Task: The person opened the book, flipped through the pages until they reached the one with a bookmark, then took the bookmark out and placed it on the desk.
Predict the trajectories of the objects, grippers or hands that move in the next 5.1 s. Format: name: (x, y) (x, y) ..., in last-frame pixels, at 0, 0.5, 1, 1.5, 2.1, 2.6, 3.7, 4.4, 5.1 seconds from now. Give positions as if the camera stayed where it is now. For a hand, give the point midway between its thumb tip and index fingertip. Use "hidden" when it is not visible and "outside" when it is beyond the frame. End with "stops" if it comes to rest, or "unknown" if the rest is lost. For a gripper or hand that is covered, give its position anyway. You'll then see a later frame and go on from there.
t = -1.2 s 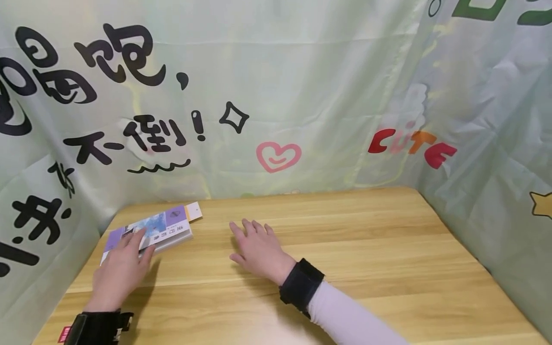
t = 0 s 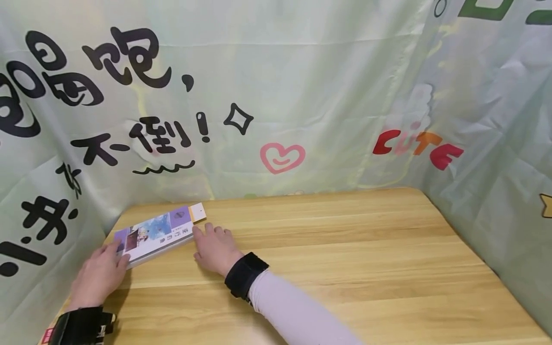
purple and white paperback book: (155, 235) (154, 235) (155, 233) (155, 234) (163, 239) (169, 246) (187, 255) (208, 262) (232, 268)
left hand: (123, 249) (126, 253) (128, 256) (130, 259) (138, 267) (144, 273) (167, 287) (191, 300) (217, 308)
right hand: (197, 242) (197, 242) (198, 245) (198, 245) (208, 247) (213, 246) (232, 250) (253, 256) (280, 258)

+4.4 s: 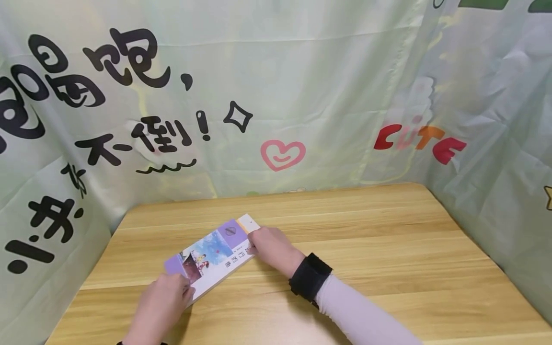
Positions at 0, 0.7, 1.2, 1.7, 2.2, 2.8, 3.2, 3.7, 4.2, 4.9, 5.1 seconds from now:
purple and white paperback book: (210, 259) (233, 264) (246, 269) (259, 273) (263, 273) (261, 274) (267, 276) (277, 282) (290, 287) (301, 290) (303, 290)
left hand: (194, 296) (219, 304) (235, 310) (250, 323) (241, 290) (236, 284) (242, 293) (253, 306) (271, 323) (285, 336) (284, 336)
right hand: (255, 253) (281, 254) (294, 255) (306, 256) (307, 257) (308, 256) (310, 254) (315, 252) (319, 251) stops

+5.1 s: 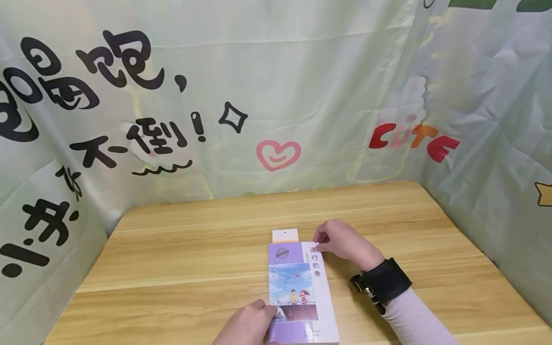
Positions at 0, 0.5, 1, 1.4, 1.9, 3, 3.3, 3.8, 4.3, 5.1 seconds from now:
purple and white paperback book: (299, 289) (302, 291) (305, 290) (305, 289) (306, 288) (307, 287) (307, 287) (308, 285) (307, 282) (307, 280)
left hand: (281, 335) (290, 337) (291, 335) (292, 335) (293, 332) (294, 331) (292, 330) (292, 328) (291, 329) (291, 324)
right hand: (319, 249) (321, 250) (322, 249) (323, 249) (323, 248) (322, 243) (322, 242) (322, 239) (321, 235) (320, 231)

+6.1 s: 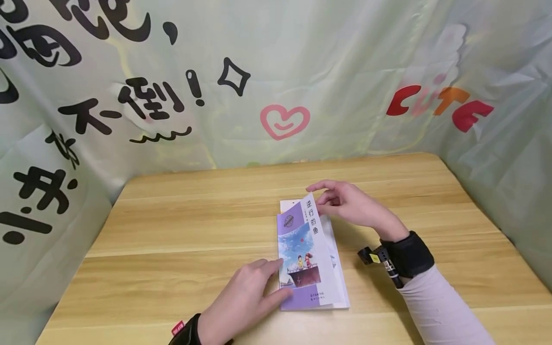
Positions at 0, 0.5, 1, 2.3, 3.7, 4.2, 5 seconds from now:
purple and white paperback book: (310, 257) (309, 254) (308, 254) (299, 257) (288, 258) stops
left hand: (294, 278) (293, 276) (291, 271) (263, 235) (246, 234) (249, 241) (259, 256)
right hand: (317, 201) (314, 202) (308, 211) (282, 240) (276, 256) stops

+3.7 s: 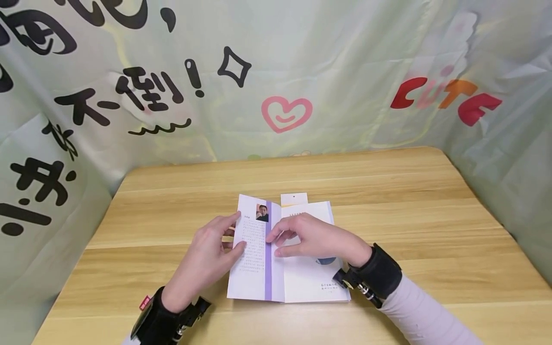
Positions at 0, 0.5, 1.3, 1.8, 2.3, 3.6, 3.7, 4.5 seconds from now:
left hand: (246, 229) (249, 236) (259, 251) stops
right hand: (277, 251) (275, 254) (277, 252) (295, 231) (316, 217) (324, 213) stops

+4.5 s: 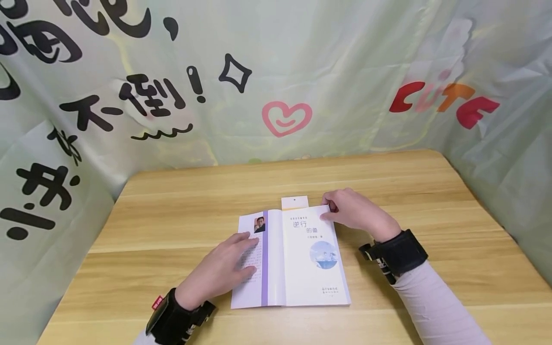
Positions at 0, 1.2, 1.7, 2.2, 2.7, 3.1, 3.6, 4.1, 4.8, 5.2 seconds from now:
right hand: (328, 216) (329, 213) (331, 211) (328, 219) (321, 228) (312, 231) (309, 238) (302, 244) (295, 247) (292, 249)

